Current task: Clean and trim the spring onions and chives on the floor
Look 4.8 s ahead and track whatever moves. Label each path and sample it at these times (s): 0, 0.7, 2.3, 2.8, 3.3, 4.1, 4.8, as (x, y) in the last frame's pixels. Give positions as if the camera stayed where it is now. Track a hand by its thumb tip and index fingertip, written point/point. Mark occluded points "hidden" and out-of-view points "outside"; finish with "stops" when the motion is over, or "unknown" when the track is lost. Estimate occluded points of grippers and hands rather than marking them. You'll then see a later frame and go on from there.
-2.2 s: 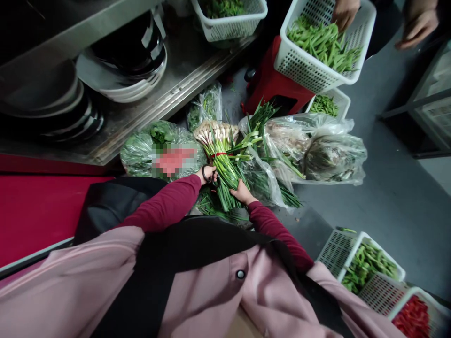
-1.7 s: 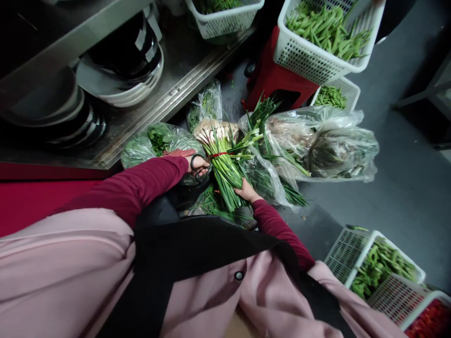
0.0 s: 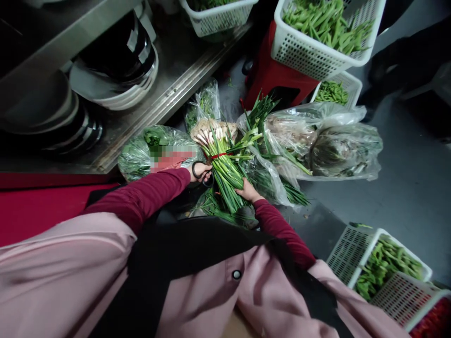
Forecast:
black-handled scissors: (204, 169) (211, 173) hidden (234, 156) (232, 174) (212, 181) (190, 158)
left hand: (212, 167)/(212, 172) (220, 162)/(223, 175) (235, 188)/(236, 184) (237, 186)/(235, 183) (223, 185)/(227, 185) (216, 188)/(216, 185) (200, 157)/(194, 157)

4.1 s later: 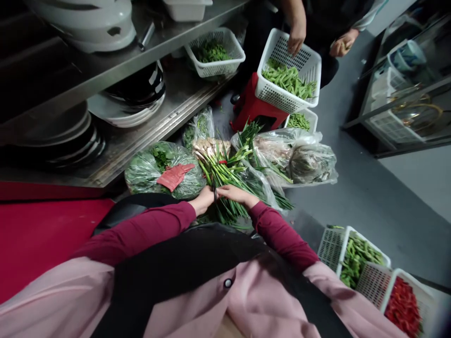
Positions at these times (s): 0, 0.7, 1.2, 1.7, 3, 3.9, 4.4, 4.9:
black-handled scissors: (214, 190) (200, 168) (206, 177) (218, 175) (295, 225) (248, 244) (244, 239) (235, 239)
bunch of spring onions: (220, 174) (218, 176) (222, 177) (226, 177) (317, 236) (308, 311) (296, 300) (288, 291)
left hand: (219, 195)/(218, 192) (209, 167)/(203, 167) (212, 179)/(210, 176) (226, 177)/(221, 176) (286, 237)/(287, 235) (235, 253)/(240, 249) (233, 249)/(237, 246) (235, 248)/(222, 249)
right hand: (216, 185)/(217, 190) (228, 181)/(230, 176) (233, 179)/(232, 176) unknown

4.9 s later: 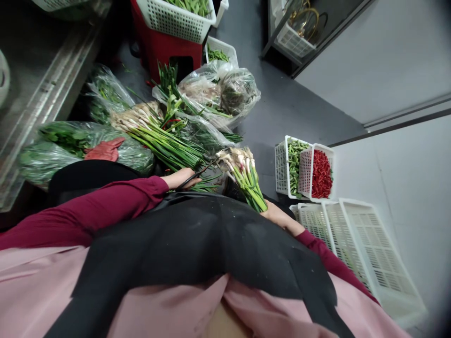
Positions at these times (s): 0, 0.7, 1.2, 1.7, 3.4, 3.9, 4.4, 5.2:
black-handled scissors: (199, 174) (207, 173) (204, 177) (205, 178) (209, 172) stops
left hand: (201, 180)/(192, 186) (205, 180)/(199, 186) (199, 186)/(193, 191) (196, 189)/(193, 191) (208, 179)/(207, 181) (207, 183)/(196, 186) (199, 187)/(199, 187) (202, 183)/(202, 186)

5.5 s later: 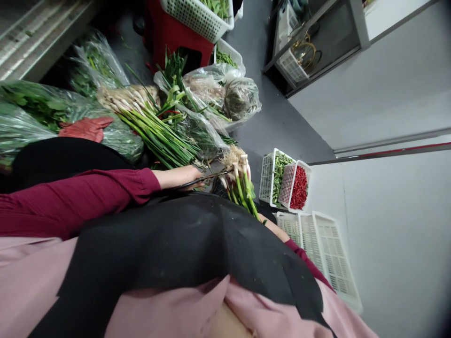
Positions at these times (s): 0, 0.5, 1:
black-handled scissors: (207, 177) (206, 176) (197, 181)
left hand: (204, 185)/(195, 187) (196, 185)/(193, 187) (189, 186)/(187, 187)

